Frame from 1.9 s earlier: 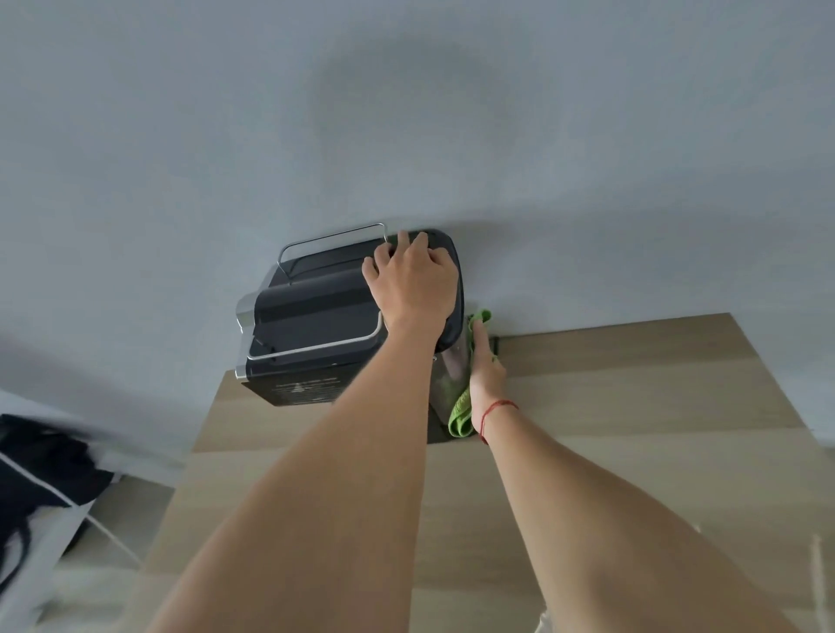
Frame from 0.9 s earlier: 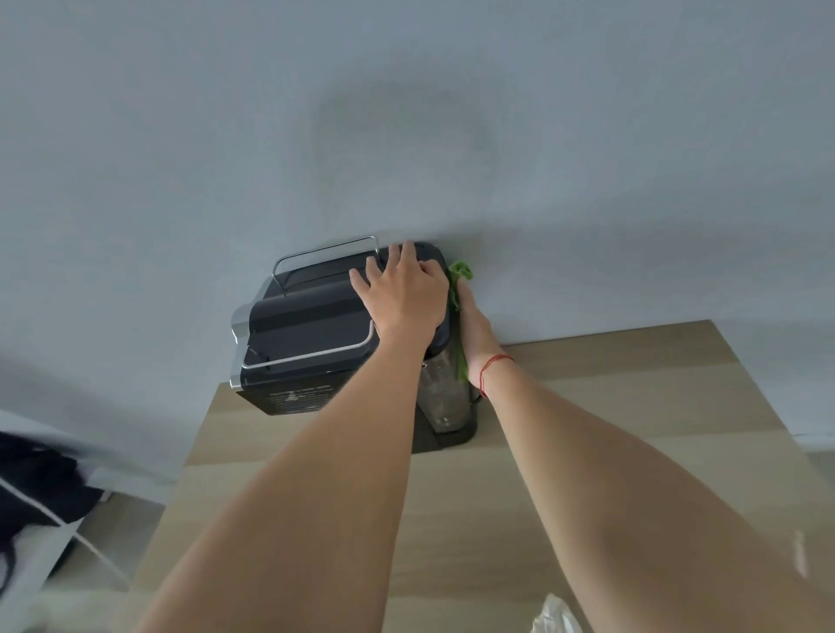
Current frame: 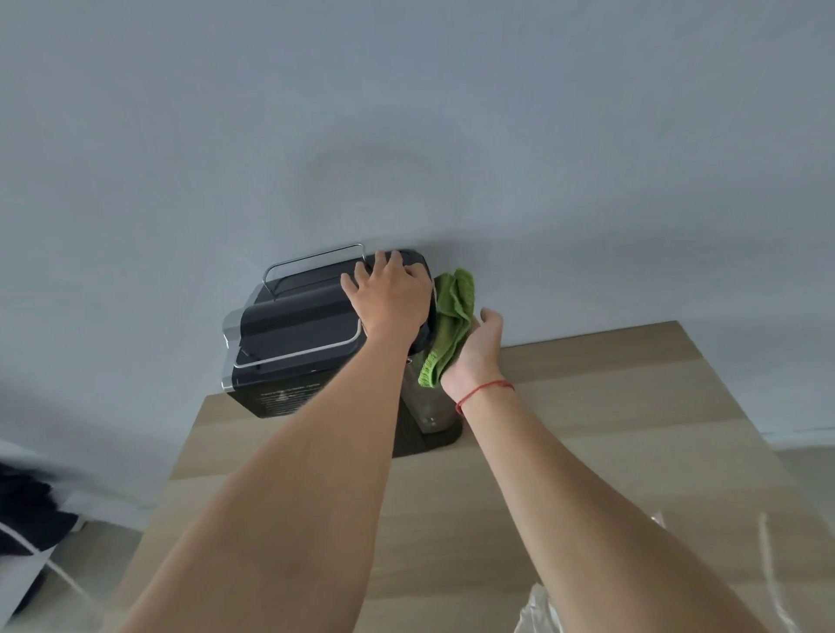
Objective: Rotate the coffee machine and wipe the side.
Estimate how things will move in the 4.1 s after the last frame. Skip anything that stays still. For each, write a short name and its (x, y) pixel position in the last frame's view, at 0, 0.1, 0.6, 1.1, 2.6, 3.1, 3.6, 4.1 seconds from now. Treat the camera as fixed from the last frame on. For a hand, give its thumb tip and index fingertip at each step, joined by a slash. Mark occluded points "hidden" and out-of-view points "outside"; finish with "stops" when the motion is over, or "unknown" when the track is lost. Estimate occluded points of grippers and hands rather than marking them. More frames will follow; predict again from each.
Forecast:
green cleaning cloth: (447, 324) (452, 327) (449, 289) (458, 352) (451, 335) (452, 365) (438, 316) (450, 348)
right hand: (475, 309)/(440, 304) (462, 311)/(446, 309) (443, 300)/(429, 312) (457, 356)/(439, 360) (445, 354)/(430, 336) (447, 354)/(432, 372) (435, 290)/(415, 298) (447, 331)/(421, 342)

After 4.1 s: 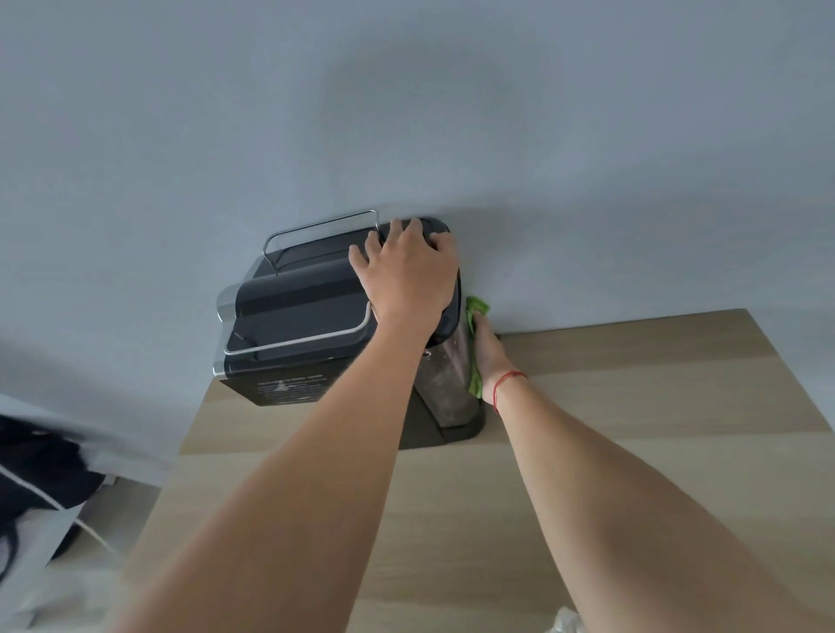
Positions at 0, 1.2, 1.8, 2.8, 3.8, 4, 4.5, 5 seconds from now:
black espresso coffee machine: (333, 326) (337, 328) (336, 326) (334, 329) (370, 352) (364, 353) (356, 352) (343, 344)
green cleaning cloth: (474, 333) (466, 276) (475, 331) (474, 307) (411, 239) (406, 227) (419, 256) (465, 376)
left hand: (426, 235)/(420, 247) (428, 233)/(419, 241) (427, 236)/(422, 245) (427, 235)/(421, 242) (363, 249)/(348, 234) (365, 251)/(349, 238) (361, 253)/(348, 238) (392, 243)/(349, 244)
right hand: (471, 313)/(441, 325) (462, 237)/(434, 247) (473, 300)/(452, 324) (475, 279)/(454, 300) (403, 235)/(404, 233) (401, 222)/(407, 227) (416, 258)/(420, 236) (482, 327)/(447, 349)

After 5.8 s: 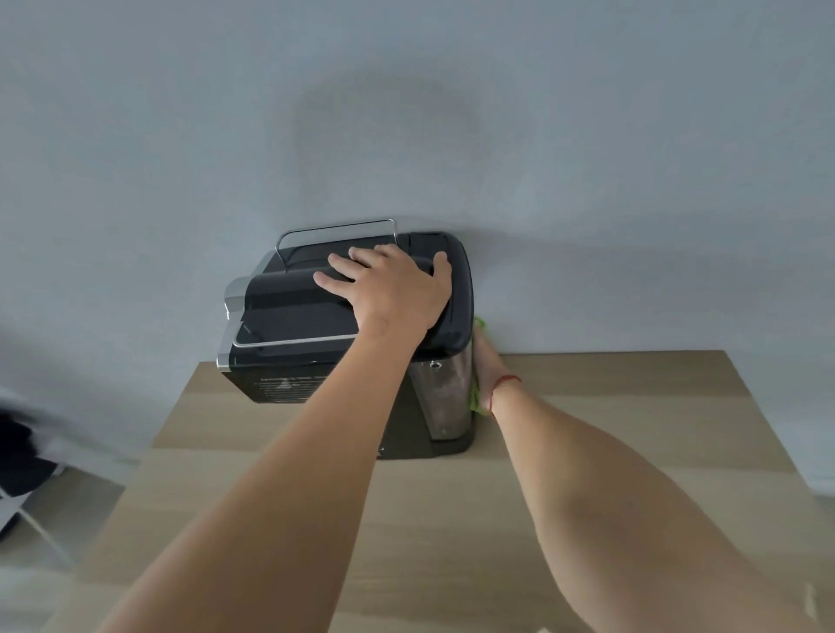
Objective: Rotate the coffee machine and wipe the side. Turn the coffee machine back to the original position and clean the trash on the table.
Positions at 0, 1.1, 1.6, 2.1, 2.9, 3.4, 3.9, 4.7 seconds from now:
black espresso coffee machine: (346, 342) (343, 346) (362, 353) (364, 360) (364, 360) (364, 360) (364, 360) (352, 354)
green cleaning cloth: (476, 365) (475, 373) (490, 303) (454, 265) (414, 504) (433, 623) (427, 602) (427, 602)
left hand: (437, 259)/(371, 249) (434, 259)/(372, 248) (440, 258)/(376, 257) (427, 225)/(419, 260) (300, 563)/(306, 560) outside (218, 451)/(199, 419) (257, 316)/(268, 332)
right hand: (470, 312)/(434, 342) (480, 356)/(459, 369) (545, 260)/(496, 274) (533, 173)/(439, 235) (376, 588)/(399, 555) outside (364, 484)/(413, 453) (335, 315)/(456, 320)

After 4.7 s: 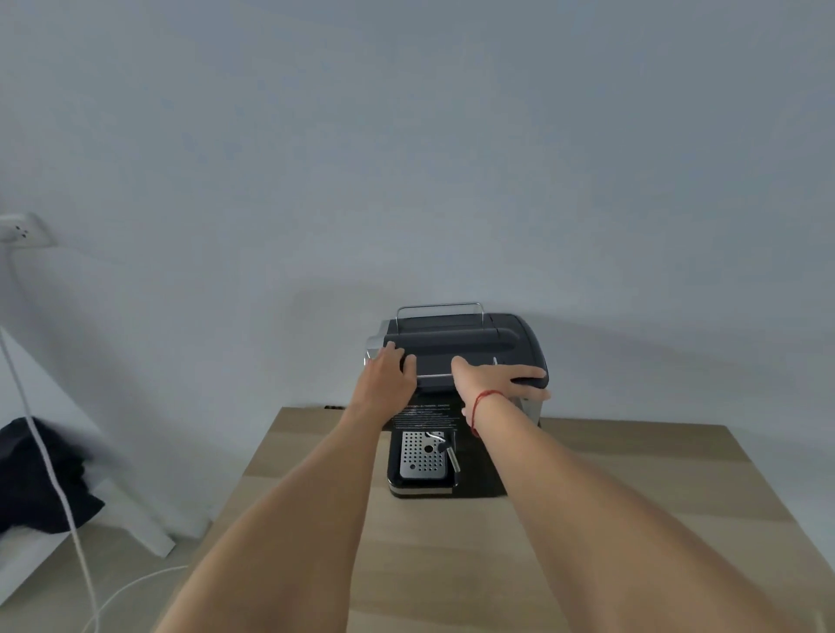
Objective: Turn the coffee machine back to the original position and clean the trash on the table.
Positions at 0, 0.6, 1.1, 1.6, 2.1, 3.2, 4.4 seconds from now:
black espresso coffee machine: (450, 395) (450, 432) (453, 427) (458, 424) (473, 422) (491, 420) (478, 410)
left hand: (410, 356)/(407, 369) (422, 367)/(393, 345) (426, 362)/(393, 355) (421, 355)/(394, 360) (439, 364)/(411, 372) (460, 374)/(444, 400) (554, 577)/(510, 548)
right hand: (457, 361)/(537, 371) (493, 385)/(516, 384) (512, 386)/(539, 363) (527, 373)/(531, 356) (529, 351)/(523, 362) (563, 369)/(552, 385) (641, 558)/(651, 537)

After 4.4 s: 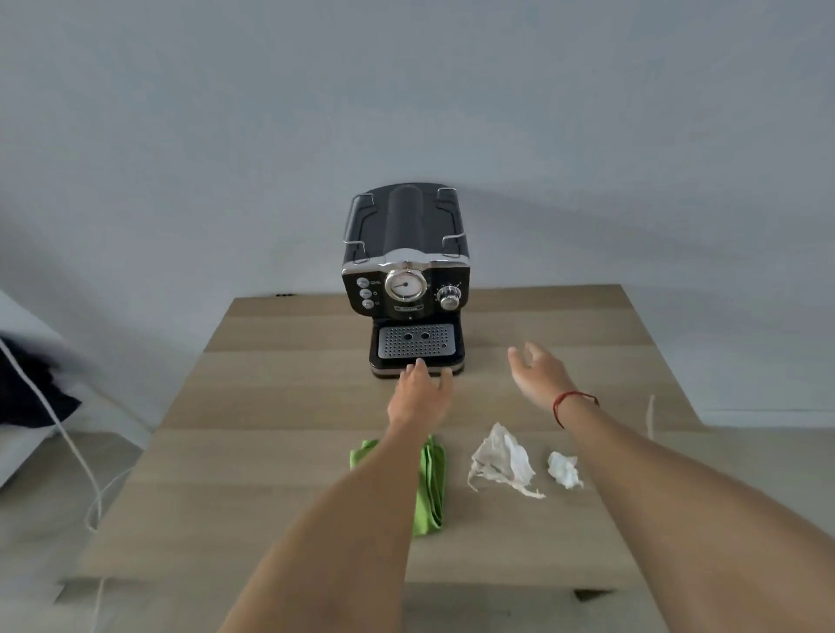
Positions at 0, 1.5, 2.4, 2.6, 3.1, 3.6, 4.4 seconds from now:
large crumpled white tissue: (502, 461) (191, 613) outside outside outside outside hidden
small crumpled white tissue: (564, 470) (209, 615) outside hidden hidden hidden hidden
left hand: (447, 368)/(421, 360) (158, 632)/(168, 624) outside outside outside (141, 425)/(127, 417) (592, 445)/(568, 437)
right hand: (513, 350)/(527, 343) (219, 611)/(221, 601) outside outside outside/(137, 609) (208, 419)/(243, 379) (647, 454)/(650, 444)

